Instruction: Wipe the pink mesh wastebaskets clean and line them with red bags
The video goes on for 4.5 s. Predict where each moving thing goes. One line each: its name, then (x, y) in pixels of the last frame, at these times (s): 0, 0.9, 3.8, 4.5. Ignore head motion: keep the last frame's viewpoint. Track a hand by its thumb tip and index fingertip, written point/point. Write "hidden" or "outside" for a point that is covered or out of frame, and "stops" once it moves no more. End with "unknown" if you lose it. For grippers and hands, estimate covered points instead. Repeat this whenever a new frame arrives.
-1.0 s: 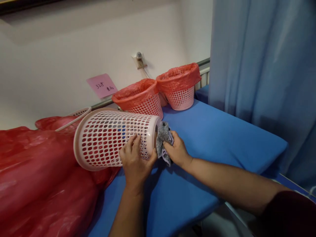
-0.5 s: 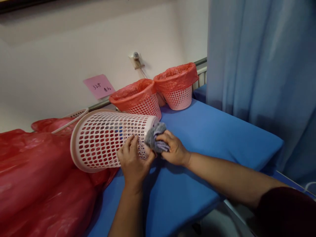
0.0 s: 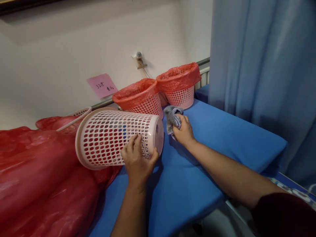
pink mesh wastebasket: (118, 138) (117, 139) (140, 155) (146, 143)
gray cleaning cloth: (172, 118) (163, 139) (180, 127) (164, 148)
left hand: (154, 148)/(143, 135) (154, 147)/(143, 135) (105, 191)/(107, 184) (144, 174)/(145, 171)
right hand: (173, 129)/(170, 118) (167, 150)/(159, 143) (178, 130)/(180, 122) (169, 157)/(163, 148)

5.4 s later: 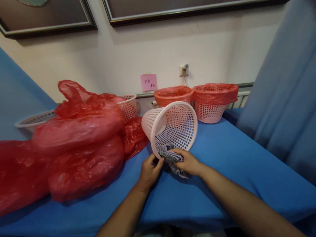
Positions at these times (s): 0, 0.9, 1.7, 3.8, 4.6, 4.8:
gray cleaning cloth: (173, 159) hidden (183, 142) (180, 149) (188, 137) (186, 140)
left hand: (164, 158)/(164, 158) (165, 158)/(167, 160) (157, 155)/(156, 161) (152, 154)/(153, 161) (164, 158)/(164, 159) (163, 157)/(162, 160)

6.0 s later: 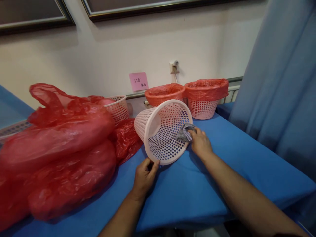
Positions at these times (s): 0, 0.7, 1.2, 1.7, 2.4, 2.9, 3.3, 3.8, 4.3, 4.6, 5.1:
gray cleaning cloth: (186, 133) (170, 158) (186, 133) (170, 157) (177, 148) (174, 151) (171, 154) (186, 130) (187, 135) (177, 112) (174, 141)
left hand: (159, 161)/(157, 168) (168, 167)/(171, 166) (153, 160)/(151, 172) (167, 168)/(172, 167) (165, 165)/(166, 166) (161, 163)/(161, 170) (167, 165)/(169, 167) (160, 163)/(160, 169) (156, 162)/(158, 167) (157, 161)/(158, 169) (154, 162)/(156, 169)
right hand: (193, 140)/(187, 133) (179, 167)/(167, 159) (192, 141)/(186, 133) (178, 165)/(166, 157) (185, 154)/(176, 147) unknown

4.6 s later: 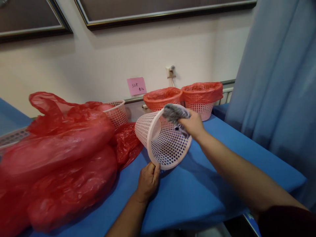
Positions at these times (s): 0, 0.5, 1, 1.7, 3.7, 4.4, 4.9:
pink mesh wastebasket: (163, 135) (163, 136) (160, 139) (157, 139) hidden (156, 134) (153, 133)
gray cleaning cloth: (176, 116) (174, 144) (169, 105) (162, 107) (147, 163) (171, 170) (179, 157)
right hand: (179, 123)/(176, 115) (183, 155)/(174, 143) (175, 119)/(165, 109) (169, 121)/(160, 110) (156, 173)/(147, 171) (178, 176)/(174, 176) (188, 162)/(179, 158)

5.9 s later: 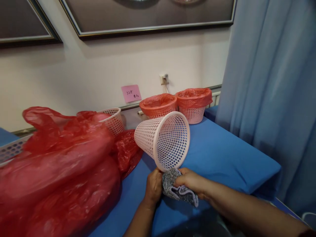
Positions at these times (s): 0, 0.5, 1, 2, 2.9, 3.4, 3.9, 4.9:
pink mesh wastebasket: (163, 140) (163, 135) (163, 136) (162, 143) (155, 141) (153, 140) (153, 141) (154, 143)
gray cleaning cloth: (177, 186) (146, 156) (148, 157) (192, 130) (175, 184) (159, 147) (143, 163) (167, 163)
right hand: (174, 187)/(169, 182) (159, 155)/(148, 150) (156, 162)/(150, 161) (190, 130)/(188, 127) (174, 188)/(172, 174) (158, 153)/(158, 137) (153, 169)/(147, 168) (174, 174)/(162, 167)

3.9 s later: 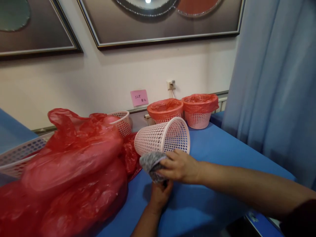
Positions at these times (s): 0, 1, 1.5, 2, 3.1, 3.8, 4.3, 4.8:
pink mesh wastebasket: (161, 143) (161, 145) (166, 145) (166, 146) (167, 144) (168, 146) stops
gray cleaning cloth: (153, 165) (174, 167) (181, 126) (184, 150) (173, 166) (188, 126) (176, 173) hidden
right hand: (162, 170)/(156, 170) (181, 179)/(169, 170) (187, 128)/(181, 126) (191, 150)/(185, 150) (173, 165)/(169, 159) (193, 128)/(188, 123) (175, 171)/(172, 165) unknown

